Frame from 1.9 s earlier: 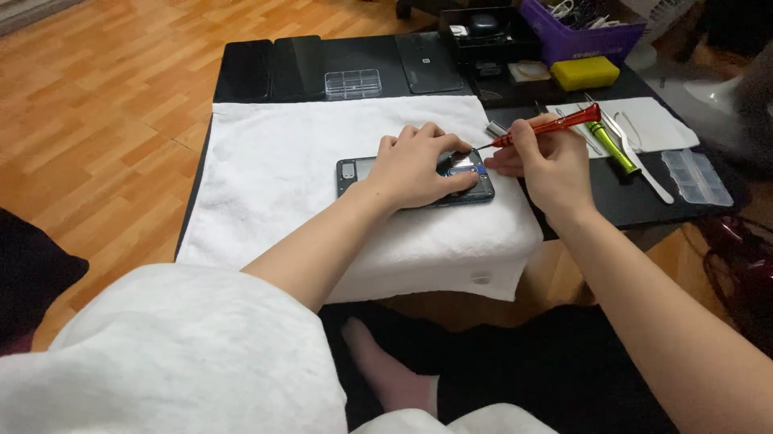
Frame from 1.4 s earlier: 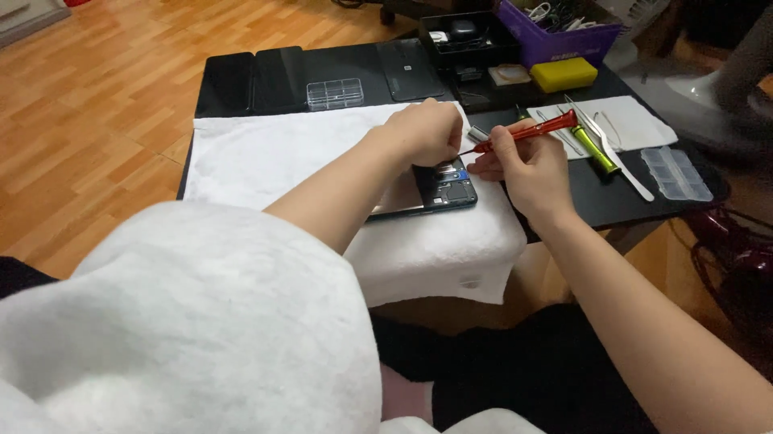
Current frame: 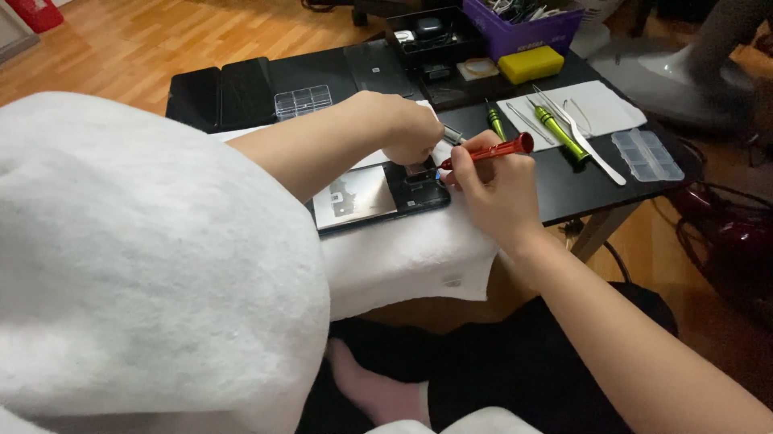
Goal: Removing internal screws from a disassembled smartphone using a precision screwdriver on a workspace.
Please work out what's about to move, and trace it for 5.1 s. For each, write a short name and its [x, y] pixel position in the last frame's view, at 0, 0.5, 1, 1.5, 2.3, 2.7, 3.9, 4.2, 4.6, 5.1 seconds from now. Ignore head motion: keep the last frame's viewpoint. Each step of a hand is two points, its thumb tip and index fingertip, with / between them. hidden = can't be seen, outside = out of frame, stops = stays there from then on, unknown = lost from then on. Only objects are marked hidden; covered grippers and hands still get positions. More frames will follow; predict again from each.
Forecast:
red precision screwdriver: [484, 153] [485, 161] [484, 161] [484, 163] [482, 165] [483, 165] [488, 156] [489, 154] [490, 151] [449, 96]
left hand: [422, 156]/[414, 155] [420, 159]/[420, 157] [423, 152]/[418, 151] [429, 159]/[426, 157] [421, 156]/[420, 147] [420, 155]/[421, 146] [263, 105]/[266, 123] [270, 108]/[275, 115] [270, 92]/[280, 98] [392, 163]/[385, 152]
right hand: [454, 148]/[454, 155] [456, 154]/[456, 161] [454, 155]/[454, 159] [455, 155]/[458, 162] [454, 160]/[457, 163] [456, 159]/[458, 164] [455, 147]/[454, 149] [455, 147]/[453, 149] [453, 147]/[454, 155] [423, 109]/[430, 125]

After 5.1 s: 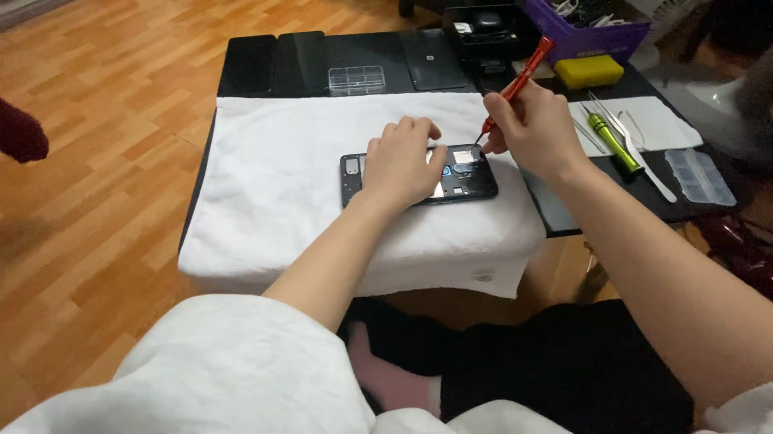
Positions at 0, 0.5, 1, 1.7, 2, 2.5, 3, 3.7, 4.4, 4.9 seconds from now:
red precision screwdriver: [515, 88] [511, 91] [527, 98] [498, 90] [505, 87] [506, 85] [508, 89] [503, 89] [502, 93] [512, 89]
right hand: [486, 98]/[488, 115] [479, 102]/[483, 121] [498, 103]/[500, 122] [479, 112]/[482, 118] [485, 113]/[540, 25] [479, 109]/[523, 43] [487, 113]/[523, 44] [490, 119]/[513, 48] [483, 120]/[520, 41] [480, 124]/[536, 39]

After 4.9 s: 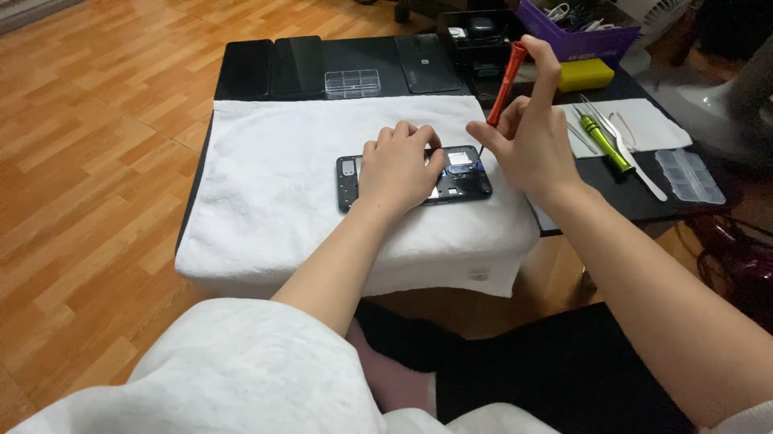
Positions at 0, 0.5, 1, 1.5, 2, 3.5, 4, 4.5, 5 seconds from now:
right hand: [473, 126]/[525, 42] [470, 124]/[521, 40] [476, 131]/[518, 40] [472, 130]/[516, 41] [474, 126]/[507, 39] [481, 130]/[505, 41] [480, 127]/[515, 44] [471, 121]/[512, 39] [488, 126]/[512, 36]

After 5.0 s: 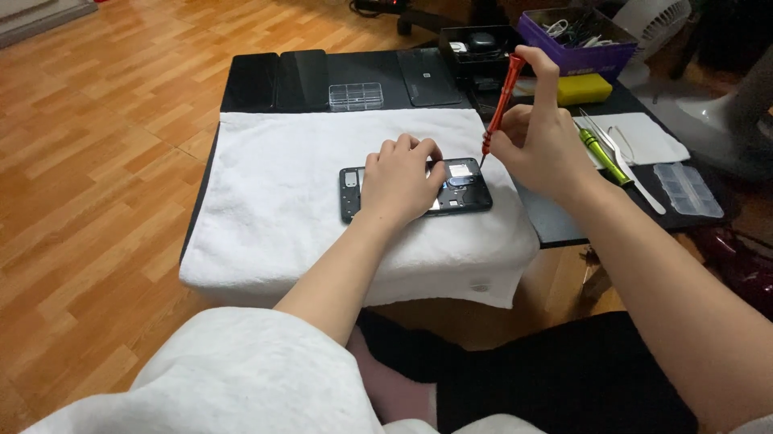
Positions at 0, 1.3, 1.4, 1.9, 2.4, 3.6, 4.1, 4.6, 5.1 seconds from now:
red precision screwdriver: [501, 105] [505, 105] [507, 105] [522, 107] [566, 126] [549, 128] [542, 122] stops
left hand: [439, 164]/[436, 164] [439, 163]/[436, 163] [438, 163]/[437, 164] [437, 159]/[438, 152] [473, 166]/[474, 169] [454, 162]/[464, 162] [328, 88]/[336, 86] [333, 91]/[336, 102] [349, 73]/[357, 73]
right hand: [489, 140]/[513, 54] [483, 142]/[517, 59] [483, 141]/[518, 59] [495, 137]/[539, 52] [535, 148]/[594, 85] [521, 148]/[576, 89] [514, 144]/[567, 84] [509, 143]/[559, 80] [510, 142]/[566, 75]

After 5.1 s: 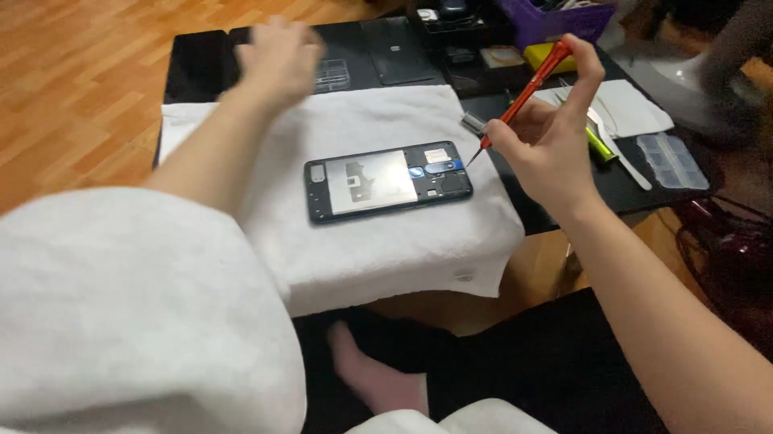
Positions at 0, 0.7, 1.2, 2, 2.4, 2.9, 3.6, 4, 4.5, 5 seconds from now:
red precision screwdriver: [522, 99] [487, 103] [491, 109] [478, 108] [485, 101] [485, 99] [491, 102] [496, 102] [487, 101] [488, 100]
left hand: [308, 49]/[317, 48] [427, 156]/[423, 144] stops
right hand: [490, 123]/[552, 44] [454, 134]/[503, 48] [468, 133]/[505, 55] [482, 137]/[481, 51] [471, 138]/[496, 39] [467, 141]/[495, 34] [463, 133]/[504, 43] [466, 133]/[510, 44] [461, 137]/[498, 41] [461, 135]/[499, 41]

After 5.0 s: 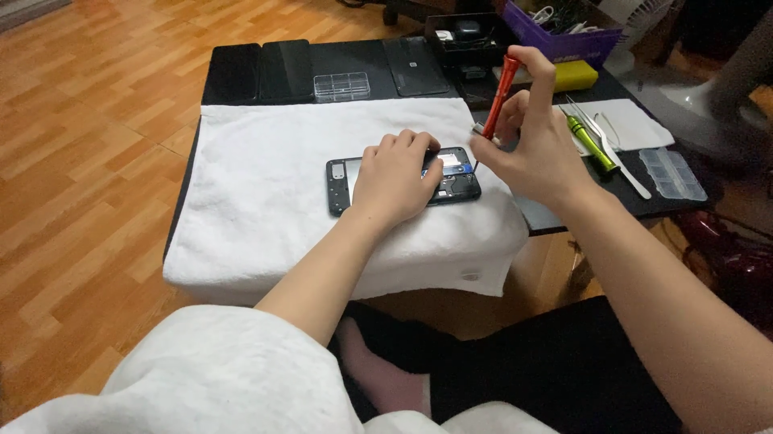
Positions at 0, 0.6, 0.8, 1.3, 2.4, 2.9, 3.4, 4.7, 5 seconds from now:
red precision screwdriver: [496, 107] [493, 106] [495, 104] [493, 104] [495, 106] [496, 106] [496, 106] [504, 110] [512, 110]
left hand: [438, 160]/[433, 152] [439, 159]/[434, 152] [438, 160]/[435, 153] [439, 160]/[434, 152] [438, 160]/[434, 152] [438, 160]/[434, 152] [439, 160]/[435, 152] [437, 155]/[440, 145] [446, 162]/[449, 159]
right hand: [471, 138]/[507, 55] [467, 140]/[507, 52] [478, 145]/[507, 50] [473, 138]/[505, 51] [471, 138]/[505, 52] [471, 138]/[508, 54] [469, 139]/[509, 52] [484, 141]/[520, 53] [494, 137]/[534, 56]

